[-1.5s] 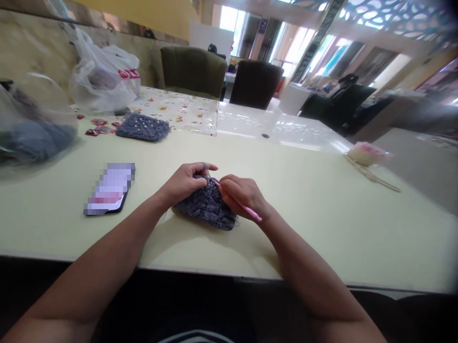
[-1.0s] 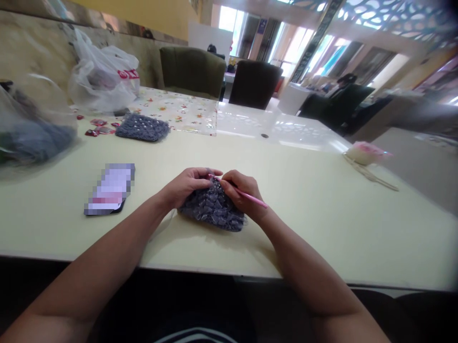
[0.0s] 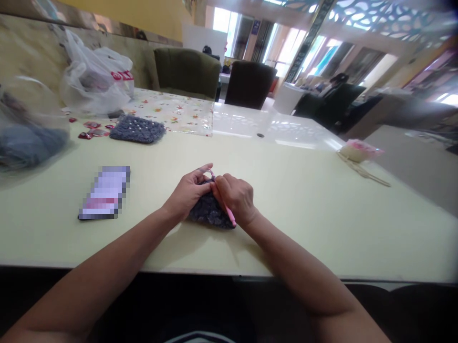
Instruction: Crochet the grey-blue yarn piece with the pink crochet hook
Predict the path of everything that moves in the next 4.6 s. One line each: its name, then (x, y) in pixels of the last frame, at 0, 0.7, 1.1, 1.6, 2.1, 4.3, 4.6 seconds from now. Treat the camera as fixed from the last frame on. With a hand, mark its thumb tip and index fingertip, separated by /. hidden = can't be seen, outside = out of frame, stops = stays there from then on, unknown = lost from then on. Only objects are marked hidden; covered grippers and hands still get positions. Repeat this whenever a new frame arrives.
grey-blue crochet piece: (210, 212) (201, 208) (202, 214) (204, 213) (214, 217) hidden (261, 169)
pink crochet hook: (226, 206) (235, 196) (240, 191) (245, 188) (228, 189) hidden (285, 162)
left hand: (219, 184)/(214, 164) (199, 184)/(212, 173) (200, 187)/(217, 175) (207, 188)/(215, 178) (215, 191)/(221, 191) unknown
right hand: (214, 182)/(219, 189) (219, 188)/(219, 195) (221, 185)/(223, 194) (223, 183)/(225, 192) (213, 182)/(215, 182) unknown

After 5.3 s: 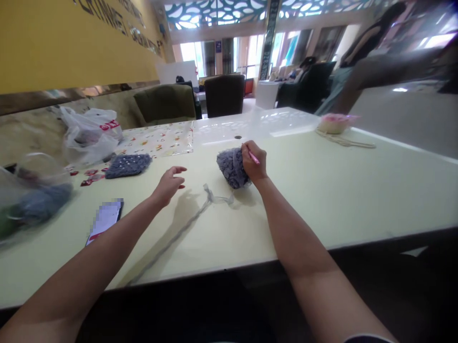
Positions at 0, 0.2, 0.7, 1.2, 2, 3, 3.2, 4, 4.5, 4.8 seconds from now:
grey-blue crochet piece: (232, 168) (232, 167) (234, 168) (227, 176) (228, 174) (201, 205) (196, 208) (191, 212) (193, 216) (194, 217)
pink crochet hook: (252, 155) (252, 156) (250, 156) (238, 162) (243, 160) (213, 182) (209, 188) (208, 184) (213, 186) (213, 187)
grey ribbon yarn strand: (200, 210) (210, 196) hidden hidden (146, 214) (132, 229) (126, 232) (185, 184) (188, 186) (188, 188)
left hand: (190, 181)/(190, 175) (213, 206)/(205, 204) unknown
right hand: (244, 146)/(243, 153) (244, 146)/(243, 153) (244, 148)/(243, 155) (232, 154)/(232, 161) (234, 151)/(234, 158) (195, 177)/(194, 181) (192, 182)/(188, 180) (192, 184)/(194, 191) (196, 189)/(195, 195) (197, 191)/(196, 197)

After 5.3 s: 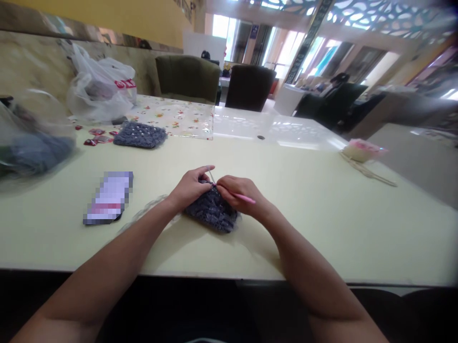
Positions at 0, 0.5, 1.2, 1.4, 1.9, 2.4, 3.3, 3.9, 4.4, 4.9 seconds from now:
pink crochet hook: (237, 195) (227, 200) (238, 195) (241, 193) (235, 196) (233, 208) (237, 204) (238, 195) (243, 191) (248, 189)
grey ribbon yarn strand: (147, 208) hidden hidden hidden (130, 223) (144, 223) (171, 223) (168, 226) (174, 220) (171, 218)
left hand: (213, 186)/(215, 167) (215, 187)/(222, 174) (214, 185)/(221, 172) (215, 186)/(222, 179) (219, 186)/(218, 163) (214, 189)/(222, 168) (210, 188)/(221, 166) (215, 192)/(223, 178) (212, 174)/(220, 174) (208, 187)/(215, 166)
right hand: (218, 188)/(220, 194) (214, 189)/(219, 193) (220, 184)/(222, 187) (222, 182)/(222, 185) (218, 187)/(221, 192) (216, 190)/(217, 191) (217, 191)/(218, 192) (220, 188)/(219, 189) (225, 181)/(219, 182) (227, 186)/(221, 191)

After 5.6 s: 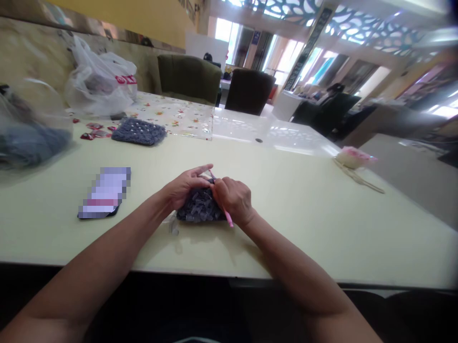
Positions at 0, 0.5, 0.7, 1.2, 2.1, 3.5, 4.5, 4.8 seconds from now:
pink crochet hook: (223, 203) (237, 195) (240, 193) (243, 189) (222, 200) (240, 192) stops
grey ribbon yarn strand: (173, 225) (158, 207) (158, 211) (162, 215) (171, 229) (166, 221) (166, 213) (167, 213)
left hand: (212, 184)/(214, 166) (202, 183)/(212, 162) (203, 184)/(213, 161) (205, 185)/(215, 164) (217, 187)/(222, 176) (210, 188)/(218, 178) (209, 185)/(215, 166) (209, 185)/(214, 166)
right hand: (212, 186)/(217, 191) (219, 186)/(216, 188) (223, 184)/(221, 192) (225, 183)/(224, 192) (212, 186)/(217, 191) (220, 186)/(221, 191) (224, 182)/(218, 187) (223, 185)/(218, 190)

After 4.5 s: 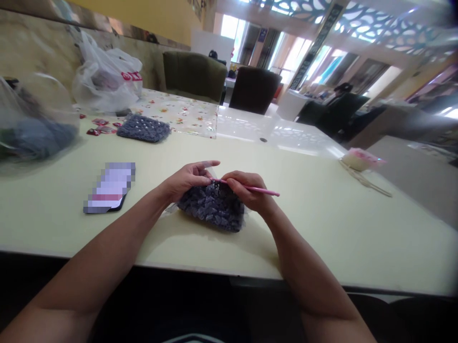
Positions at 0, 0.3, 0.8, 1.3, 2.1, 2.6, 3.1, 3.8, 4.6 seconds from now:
pink crochet hook: (248, 188) (248, 189) (226, 199) (242, 194) (245, 193) (254, 187) (239, 194) (226, 200) (245, 191)
grey ribbon yarn strand: (170, 210) (171, 210) (178, 217) (165, 208) (169, 211) (170, 213) (171, 208) hidden hidden
left hand: (214, 183)/(220, 164) (213, 183)/(219, 164) (219, 181)/(216, 163) (209, 181)/(218, 163) (213, 185)/(223, 168) (212, 185)/(223, 166) (217, 183)/(221, 165) (223, 184)/(226, 173) (209, 183)/(220, 173)
right hand: (229, 180)/(223, 185) (228, 183)/(223, 188) (217, 182)/(221, 189) (220, 188)/(219, 187) (223, 185)/(224, 189) (231, 180)/(231, 189) (222, 181)/(224, 187) (218, 182)/(221, 186) (228, 183)/(227, 192)

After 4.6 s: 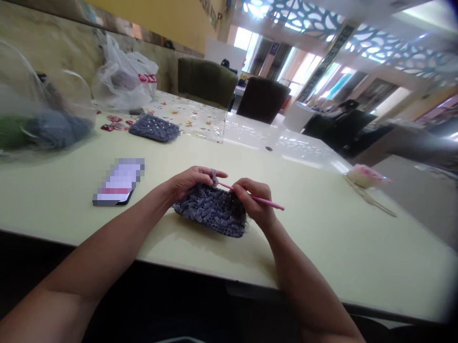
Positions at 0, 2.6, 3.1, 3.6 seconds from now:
grey-blue crochet piece: (213, 210) (216, 204) (207, 206) (202, 202)
pink crochet hook: (250, 196) (214, 186) (205, 188) (202, 186)
left hand: (215, 186)/(227, 177) (210, 186)/(203, 184) (199, 188)/(192, 187) (193, 187)/(187, 187)

